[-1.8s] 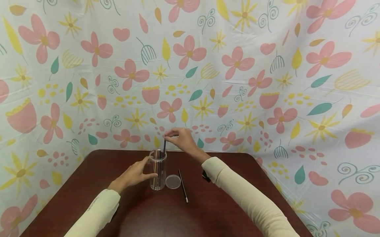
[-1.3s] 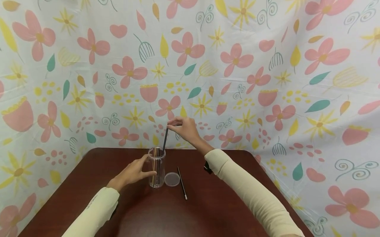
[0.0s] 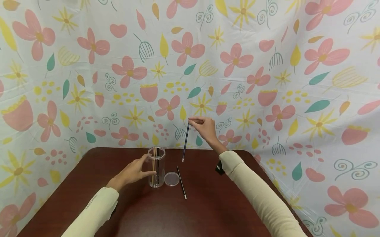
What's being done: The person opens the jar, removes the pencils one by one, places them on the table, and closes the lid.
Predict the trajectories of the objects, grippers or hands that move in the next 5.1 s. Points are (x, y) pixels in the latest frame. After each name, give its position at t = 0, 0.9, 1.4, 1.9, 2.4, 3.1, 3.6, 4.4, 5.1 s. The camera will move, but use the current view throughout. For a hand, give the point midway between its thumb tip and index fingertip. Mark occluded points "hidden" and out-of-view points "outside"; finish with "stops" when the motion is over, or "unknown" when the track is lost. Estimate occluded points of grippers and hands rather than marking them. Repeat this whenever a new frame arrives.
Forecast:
dark blue pencil: (186, 142) (185, 166) (185, 173) (184, 181) (182, 184) stops
right hand: (195, 119) (193, 145) (194, 152) (192, 163) (190, 167) (189, 168) (190, 168) (187, 158) (182, 147)

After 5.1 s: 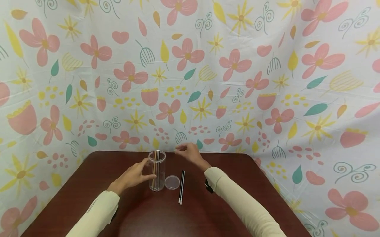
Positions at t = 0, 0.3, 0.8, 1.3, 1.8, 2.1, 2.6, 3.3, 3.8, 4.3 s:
reddish-pink pencil: hidden hidden hidden hidden hidden hidden hidden (157, 164) (160, 157) (162, 151)
right hand: (182, 150) (177, 148) (168, 149) (162, 151) (160, 154) (160, 154) (159, 154) (163, 147) (168, 138) (172, 132)

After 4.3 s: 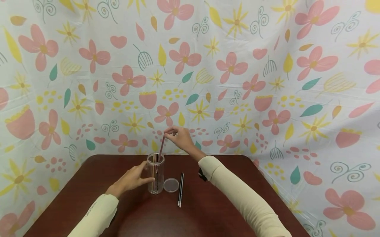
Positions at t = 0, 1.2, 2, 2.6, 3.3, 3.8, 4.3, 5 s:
reddish-pink pencil: (160, 153) (168, 139) (177, 140) (184, 155) (186, 172) (187, 178) (186, 182) (185, 187)
right hand: (170, 134) (181, 119) (187, 119) (192, 135) (195, 151) (196, 157) (197, 163) (194, 170)

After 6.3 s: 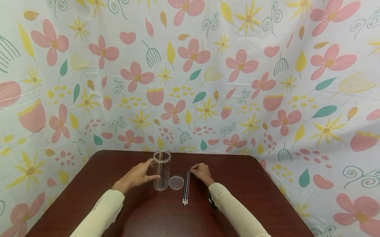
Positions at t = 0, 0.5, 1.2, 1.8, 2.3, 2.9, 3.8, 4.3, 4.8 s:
tan pencil: hidden hidden hidden hidden hidden hidden (162, 168) (162, 160) (167, 151)
right hand: (196, 170) (197, 161) (183, 150) (171, 150) (166, 153) (166, 155) (168, 151) (173, 141) (181, 130)

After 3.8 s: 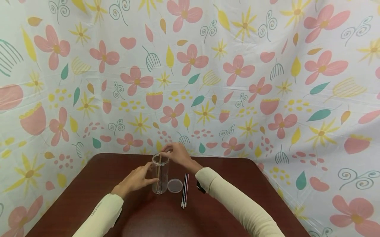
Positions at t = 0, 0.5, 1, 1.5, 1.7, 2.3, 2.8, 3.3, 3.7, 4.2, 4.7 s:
tan pencil: (160, 170) (161, 162) (166, 153) (170, 148) (172, 147) (179, 139) (185, 146) (191, 163) (194, 175) (193, 183) (191, 188)
right hand: (167, 153) (171, 143) (180, 132) (185, 128) (186, 126) (194, 120) (198, 126) (202, 142) (203, 154) (204, 162) (200, 169)

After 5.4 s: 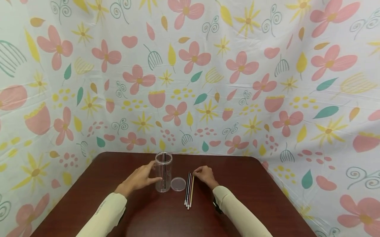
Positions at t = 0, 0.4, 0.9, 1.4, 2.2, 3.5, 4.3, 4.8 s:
right hand: (200, 173) (199, 174) (198, 175) (198, 175) (195, 160) (174, 151) (169, 156) (168, 157)

